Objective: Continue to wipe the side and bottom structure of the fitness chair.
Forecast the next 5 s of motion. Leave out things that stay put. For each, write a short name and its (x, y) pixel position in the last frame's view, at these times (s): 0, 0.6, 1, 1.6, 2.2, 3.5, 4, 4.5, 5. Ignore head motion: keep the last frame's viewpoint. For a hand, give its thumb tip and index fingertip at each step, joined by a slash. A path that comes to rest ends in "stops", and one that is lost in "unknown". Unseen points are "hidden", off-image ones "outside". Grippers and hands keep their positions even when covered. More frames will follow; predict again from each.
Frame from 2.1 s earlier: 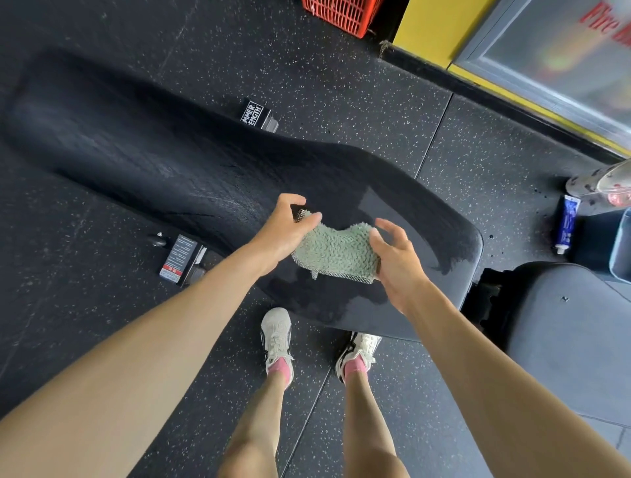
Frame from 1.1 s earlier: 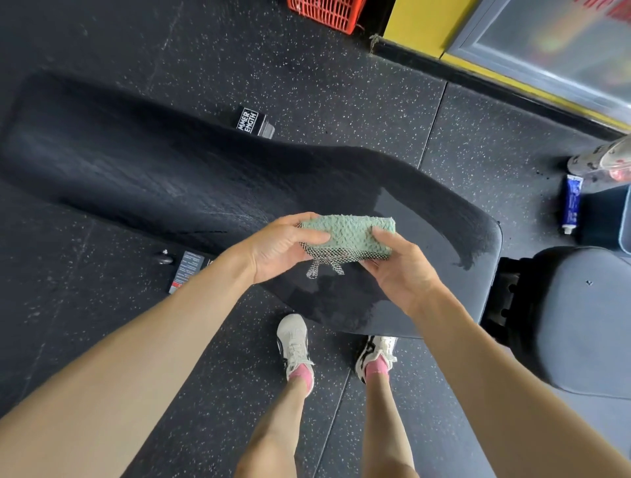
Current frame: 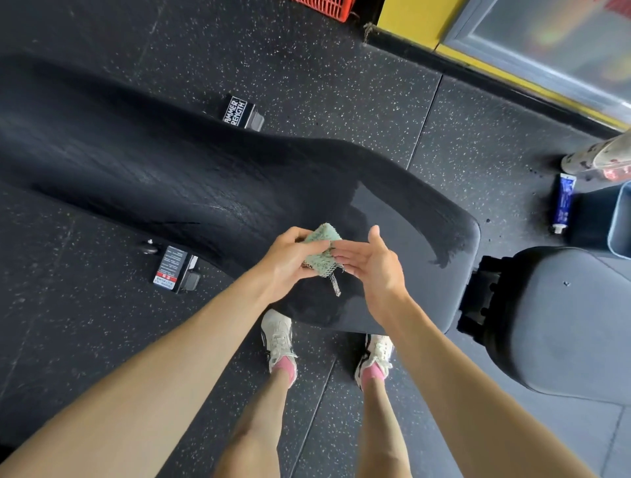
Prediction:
green mesh scrubbing cloth: (322, 250) (408, 231) (385, 192) (465, 272) (476, 233) (332, 273) (275, 239) (267, 223) (226, 244)
left hand: (329, 244)/(323, 239) (399, 252)/(411, 237) (380, 219)/(392, 193) (443, 272)/(474, 266) (442, 259)/(471, 238) (316, 306)/(332, 280) (263, 270)/(273, 241) (255, 253)/(266, 226) (220, 268)/(224, 241)
right hand: (372, 228)/(333, 246) (474, 265)/(461, 262) (488, 279)/(483, 267) (480, 296)/(469, 272) (476, 306)/(468, 281) (447, 308)/(450, 303) (432, 287)/(455, 296) (445, 292)/(455, 297) (446, 294)/(447, 300)

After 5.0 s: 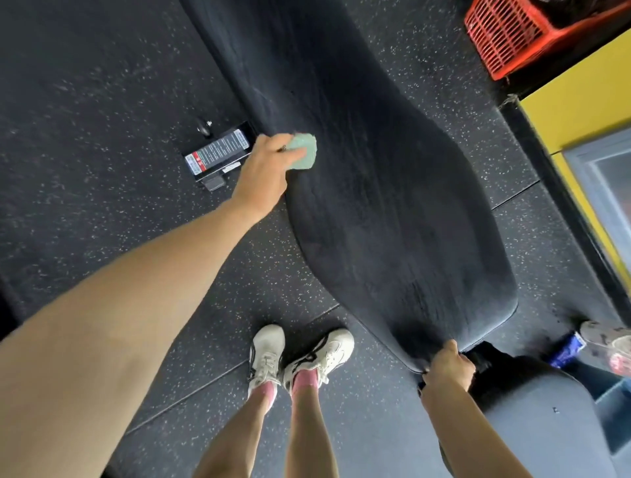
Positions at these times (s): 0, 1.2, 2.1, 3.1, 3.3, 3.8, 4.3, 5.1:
green mesh scrubbing cloth: (300, 152) (443, 372) (361, 342) (285, 238) (292, 244) (281, 194) (308, 282) (389, 325)
left hand: (278, 168)/(299, 149) (422, 395)/(442, 371) (370, 347)/(349, 327) (287, 243)/(284, 225) (295, 249)/(288, 233) (283, 205)/(275, 190) (313, 281)/(308, 276) (395, 345)/(390, 324)
right hand: (450, 340)/(441, 349) (454, 359)/(444, 358) (413, 324)/(423, 291) (324, 242)/(338, 180) (324, 242)/(333, 184) (326, 238)/(332, 181) (323, 238)/(338, 187) (514, 310)/(513, 294)

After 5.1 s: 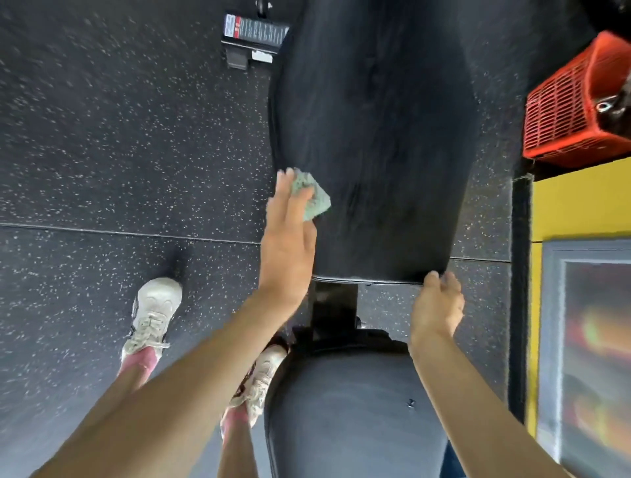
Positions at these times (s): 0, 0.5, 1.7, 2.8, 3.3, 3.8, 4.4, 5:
green mesh scrubbing cloth: (309, 196) (310, 162) (373, 118) (461, 151) (433, 334) (415, 466) outside outside
left hand: (301, 224)/(310, 193) (304, 193)/(321, 162) (362, 152)/(383, 105) (429, 159)/(466, 154) (402, 332)/(442, 334) (394, 462)/(421, 473) outside outside
right hand: (434, 277)/(441, 272) (438, 277)/(433, 269) (461, 246)/(439, 257) (458, 276)/(437, 264) (480, 467)/(476, 453) outside outside outside

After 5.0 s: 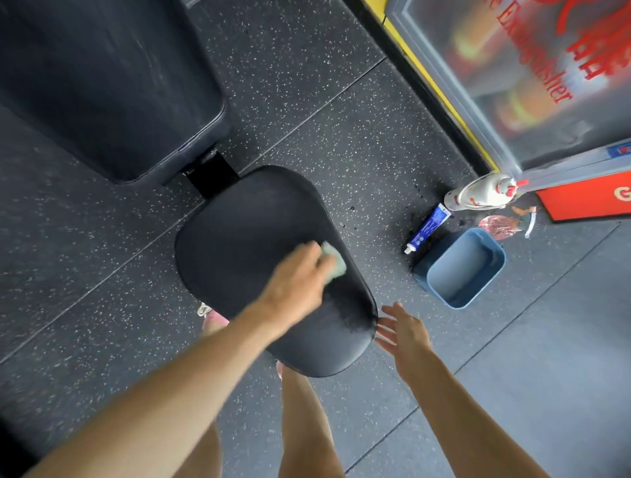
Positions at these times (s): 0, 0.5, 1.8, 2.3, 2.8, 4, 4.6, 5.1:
green mesh scrubbing cloth: (330, 262) (374, 312) (320, 356) (329, 333) (289, 241) (214, 255) (177, 239) (205, 279)
left hand: (306, 280)/(326, 261) (360, 323)/(366, 324) (284, 364)/(312, 362) (292, 340)/(313, 342) (267, 252)/(280, 244) (207, 280)/(216, 261) (169, 257)/(173, 243) (208, 303)/(204, 287)
right hand: (392, 306)/(376, 312) (405, 308)/(375, 316) (383, 358)/(366, 352) (352, 339)/(384, 312) (330, 332)/(368, 303) (329, 353)/(370, 343) (331, 362)/(345, 358) (349, 341)/(366, 341)

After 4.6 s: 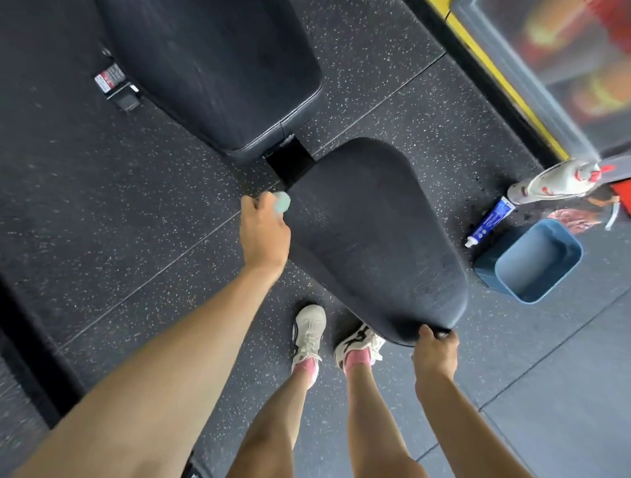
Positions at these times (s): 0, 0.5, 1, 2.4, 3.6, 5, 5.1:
green mesh scrubbing cloth: (279, 203) (303, 242) (318, 265) (485, 273) (580, 243) (601, 282) (576, 290)
left hand: (271, 219)/(275, 207) (304, 265)/(302, 249) (317, 279)/(310, 265) (492, 274)/(487, 272) (600, 235)/(591, 208) (610, 255)/(592, 242) (581, 270)/(573, 258)
right hand: (424, 332)/(433, 331) (439, 313)/(454, 316) (460, 311)/(449, 318) (514, 283)/(503, 282) (581, 257)/(588, 216) (624, 258)/(605, 271) (583, 287)/(593, 282)

